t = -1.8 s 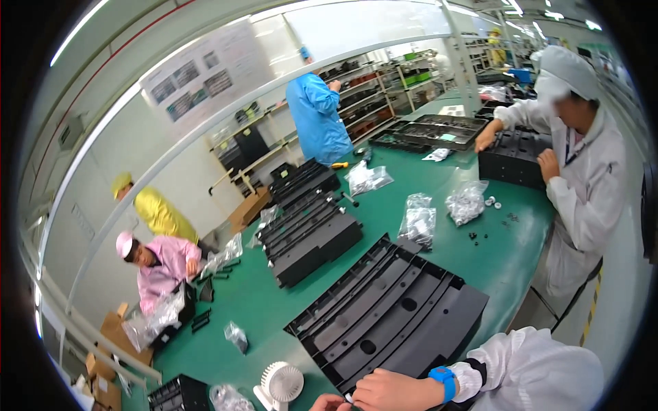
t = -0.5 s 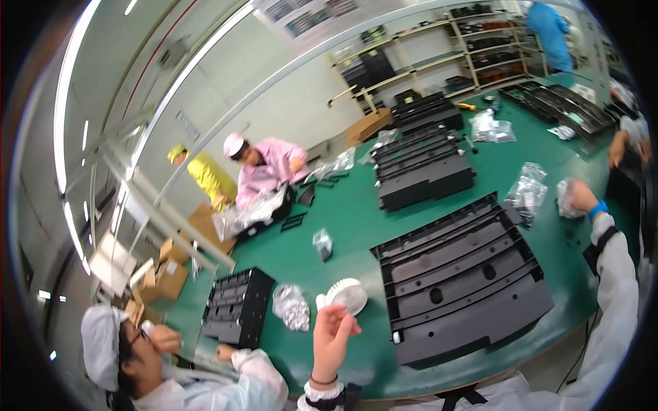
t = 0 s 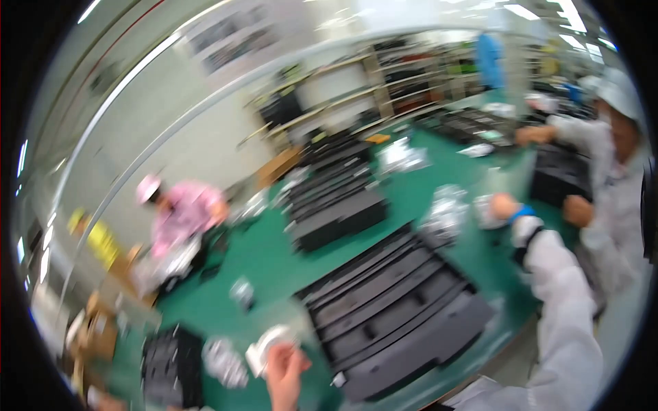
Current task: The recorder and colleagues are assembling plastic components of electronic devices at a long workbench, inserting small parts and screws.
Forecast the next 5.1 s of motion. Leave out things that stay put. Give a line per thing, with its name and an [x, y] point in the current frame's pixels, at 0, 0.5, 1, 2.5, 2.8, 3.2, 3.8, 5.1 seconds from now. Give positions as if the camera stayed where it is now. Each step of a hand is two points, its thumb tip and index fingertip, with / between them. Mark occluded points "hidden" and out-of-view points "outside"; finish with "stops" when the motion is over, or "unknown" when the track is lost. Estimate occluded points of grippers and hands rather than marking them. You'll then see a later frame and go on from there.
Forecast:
left hand: [297, 354]/[292, 346] [302, 347]/[298, 338] [297, 344]/[295, 334] [319, 354]/[314, 338] [321, 355]/[318, 336] [323, 357]/[318, 338] [326, 359]/[319, 339] [318, 338]/[319, 338]
right hand: [486, 212]/[490, 211] [476, 214]/[476, 214] [483, 208]/[483, 204] [332, 340]/[325, 332] [328, 339]/[323, 329] [325, 337]/[321, 334] [324, 332]/[325, 326] [363, 303]/[361, 288]

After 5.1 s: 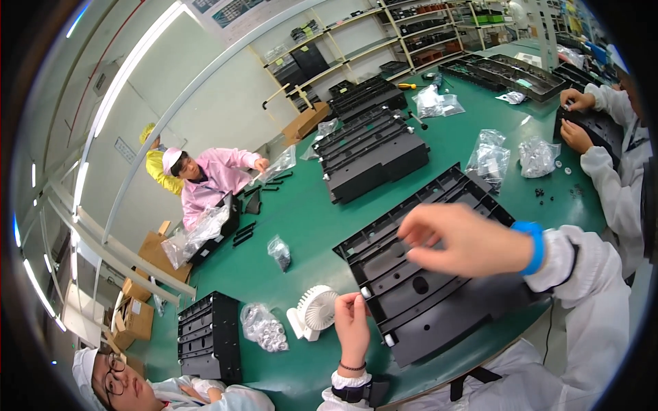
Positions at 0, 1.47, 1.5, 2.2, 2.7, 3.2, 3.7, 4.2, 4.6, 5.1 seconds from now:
clear plastic bag of small dark parts: [487, 159] [487, 159] [487, 159] [487, 159] [487, 159] [487, 159] [498, 172] [493, 172] [494, 171] [492, 164]
left hand: [360, 297]/[360, 297] [362, 299]/[361, 296] [362, 299]/[361, 297] [365, 296]/[363, 293] [358, 301]/[358, 300] [344, 307]/[343, 303] [340, 309]/[338, 303] [345, 309]/[343, 305] [353, 305]/[350, 298] [359, 302]/[356, 295]
right hand: [416, 254]/[413, 237] [573, 183]/[573, 178] [568, 180]/[568, 175] [379, 309]/[376, 295] [406, 294]/[400, 273] [497, 143]/[497, 138] [509, 168]/[509, 162] [473, 156]/[480, 144] [477, 163]/[480, 172] [485, 162]/[487, 158]

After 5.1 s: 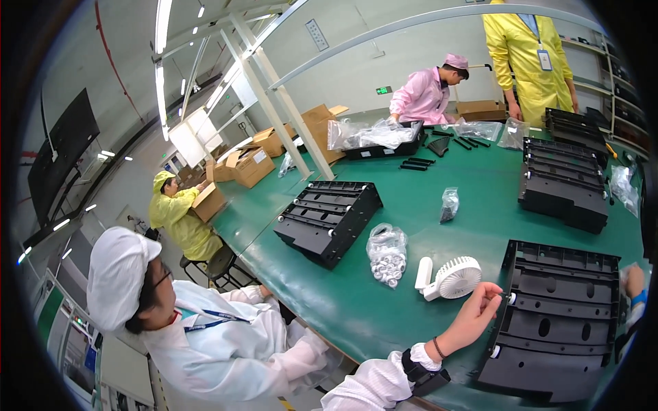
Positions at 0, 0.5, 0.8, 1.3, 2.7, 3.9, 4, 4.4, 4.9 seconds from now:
clear plastic bag of small dark parts: [627, 288] [632, 302] [630, 300] [625, 299] hidden hidden hidden hidden hidden
left hand: [498, 300]/[499, 292] [500, 302]/[502, 294] [494, 303]/[494, 294] [484, 300]/[485, 293] [501, 310]/[510, 297] [481, 298]/[489, 297] [478, 311]/[488, 311] [489, 317]/[501, 315] [488, 307]/[499, 305]
right hand: [625, 280]/[628, 278] [633, 282]/[637, 286] [623, 294]/[630, 290] [624, 286]/[627, 288] [512, 304]/[516, 306] unknown

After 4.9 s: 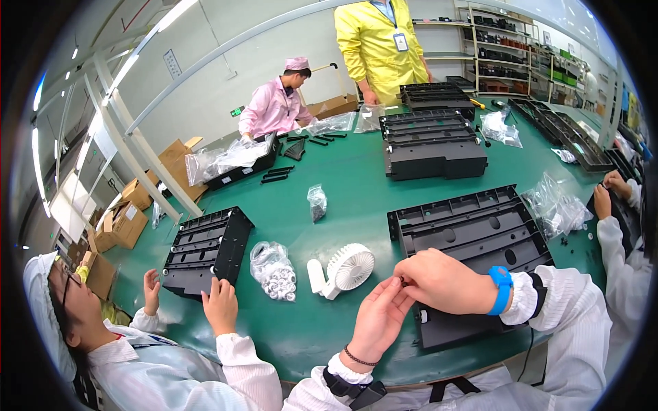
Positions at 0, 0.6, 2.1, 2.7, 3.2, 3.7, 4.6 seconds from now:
left hand: [393, 281]/[403, 275] [391, 270]/[393, 271] [409, 273]/[407, 264] [393, 279]/[398, 266] [395, 272]/[395, 261] [404, 273]/[400, 261] [404, 274]/[403, 264]
right hand: [409, 290]/[404, 278] [426, 262]/[425, 261] [424, 269]/[423, 269] [425, 270]/[423, 269] stops

